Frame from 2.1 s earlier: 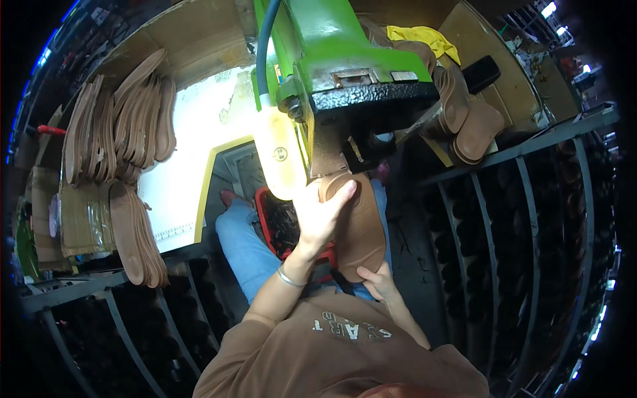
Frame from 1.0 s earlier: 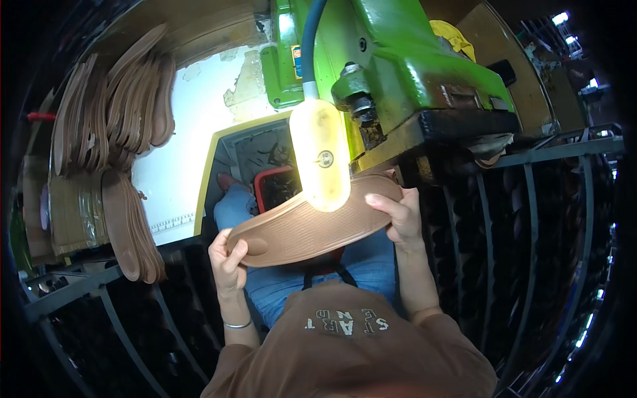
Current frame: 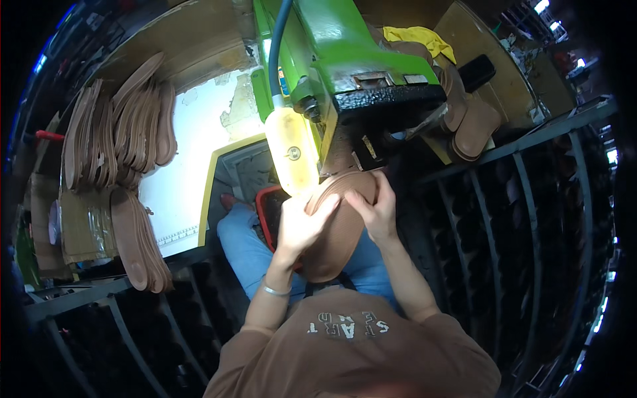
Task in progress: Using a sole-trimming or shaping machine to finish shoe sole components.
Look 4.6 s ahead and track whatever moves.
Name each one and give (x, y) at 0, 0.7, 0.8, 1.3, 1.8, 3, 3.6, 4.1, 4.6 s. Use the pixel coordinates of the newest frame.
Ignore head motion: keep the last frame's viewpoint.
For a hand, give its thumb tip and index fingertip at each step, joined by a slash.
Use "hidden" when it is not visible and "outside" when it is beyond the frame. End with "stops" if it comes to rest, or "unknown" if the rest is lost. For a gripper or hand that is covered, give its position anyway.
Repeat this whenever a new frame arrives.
brown shoe sole: (336, 227) (394, 204) (388, 196) (306, 214) (341, 232) (308, 218) (389, 209) (488, 132) (478, 124)
brown shoe sole: (128, 239) (128, 239) (128, 239) (128, 239) (128, 239) (128, 239) (128, 239) (126, 228) (322, 243)
left hand: (333, 199)/(332, 187) (350, 204)/(341, 180) (344, 201)/(338, 185) (250, 225)/(246, 207) (338, 282)/(335, 266) (302, 216)/(279, 204) (262, 229)/(240, 209) (139, 252)/(117, 259) (291, 275)/(283, 231)
right hand: (346, 194)/(356, 177) (451, 193)/(449, 185) (445, 167)/(444, 160) (362, 179)/(363, 159) (325, 198)/(329, 181) (361, 189)/(362, 190) (386, 192)/(391, 180) (473, 143)/(496, 144) (368, 231)/(373, 204)

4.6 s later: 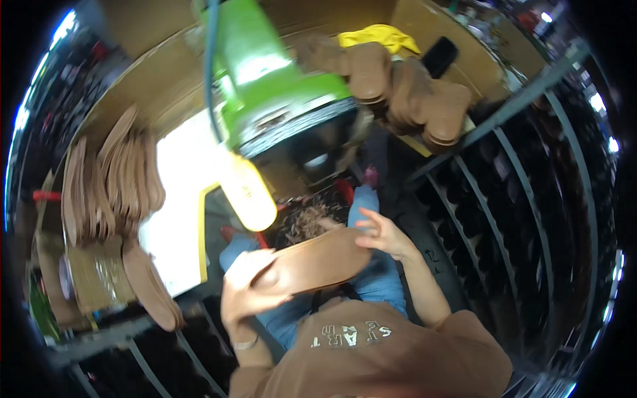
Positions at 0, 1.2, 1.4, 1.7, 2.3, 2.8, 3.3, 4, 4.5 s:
brown shoe sole: (314, 262) (357, 206) (326, 217) (292, 245) (309, 224) (276, 256) (317, 221) (301, 238) (310, 258)
left hand: (289, 297)/(272, 258) (315, 226)/(310, 212) (287, 238)/(279, 221) (252, 269)/(245, 254) (267, 248)/(258, 231) (237, 291)/(227, 279) (286, 226)/(270, 216) (297, 238)/(270, 235) (310, 277)/(300, 272)
right hand: (358, 241)/(360, 213) (413, 154)/(412, 138) (388, 162)/(388, 142) (352, 195)/(351, 174) (372, 174)/(373, 156) (318, 216)/(319, 192) (380, 174)/(384, 159) (352, 193)/(354, 177) (313, 212)/(314, 201)

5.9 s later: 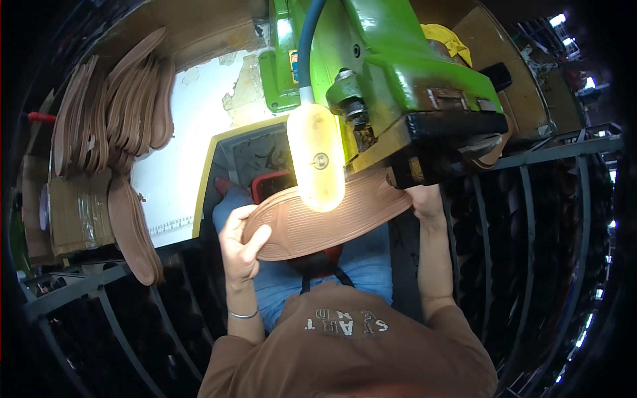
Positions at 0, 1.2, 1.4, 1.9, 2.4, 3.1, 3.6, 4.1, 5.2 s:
brown shoe sole: (328, 219) (308, 231) (329, 234) (383, 205) (357, 205) (386, 206) (434, 175) (477, 99) (477, 99)
brown shoe sole: (130, 231) (130, 231) (130, 231) (130, 231) (130, 231) (130, 231) (129, 220) (131, 233) (375, 233)
left hand: (268, 228)/(259, 209) (248, 246)/(240, 242) (297, 277)/(290, 268) (329, 215)/(318, 205) (297, 209)/(285, 203) (329, 190)/(313, 188) (150, 239)/(122, 240) (151, 257)/(129, 259) (350, 204)/(347, 189)
right hand: (396, 175)/(396, 155) (360, 183)/(359, 169) (345, 191)/(347, 174) (454, 183)/(449, 180) (427, 165)/(424, 168) (443, 204)/(439, 193) (469, 230)/(460, 216) (457, 141)/(449, 130) (393, 273)/(395, 250)

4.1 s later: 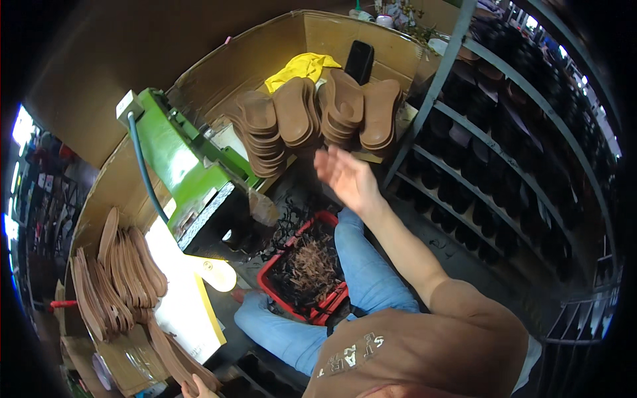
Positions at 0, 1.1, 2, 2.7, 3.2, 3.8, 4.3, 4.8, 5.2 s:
brown shoe sole: (173, 360) (314, 274) (253, 292) (289, 293) (307, 261) (253, 281) (271, 294) (289, 291) (297, 289)
left hand: (199, 372)/(184, 381) (292, 263)/(286, 254) (251, 322)/(242, 309) (291, 263)/(285, 252) (295, 266)/(279, 251) (253, 293)/(242, 282) (292, 336)/(284, 335) (311, 266)/(300, 255) (296, 269)/(287, 260)
right hand: (343, 152)/(332, 149) (384, 284)/(377, 264) (318, 236)/(315, 218) (317, 285)/(310, 260) (391, 225)/(392, 215) (311, 206)/(308, 193) (277, 268)/(277, 246) (299, 252)/(302, 237) (341, 303)/(334, 290)

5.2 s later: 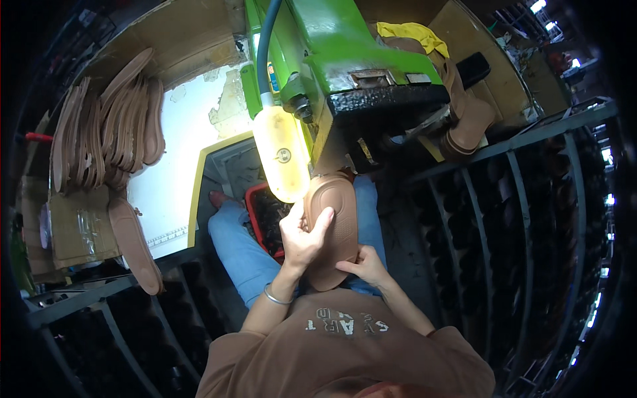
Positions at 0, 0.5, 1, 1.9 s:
brown shoe sole: (331, 234) (328, 223) (304, 228) (326, 224)
left hand: (330, 211)/(324, 196) (339, 203)/(329, 189) (311, 220)/(296, 198) (329, 201)/(320, 189)
right hand: (338, 266)/(335, 249) (357, 188)/(360, 177) (323, 198)/(323, 189) (337, 219)/(341, 199)

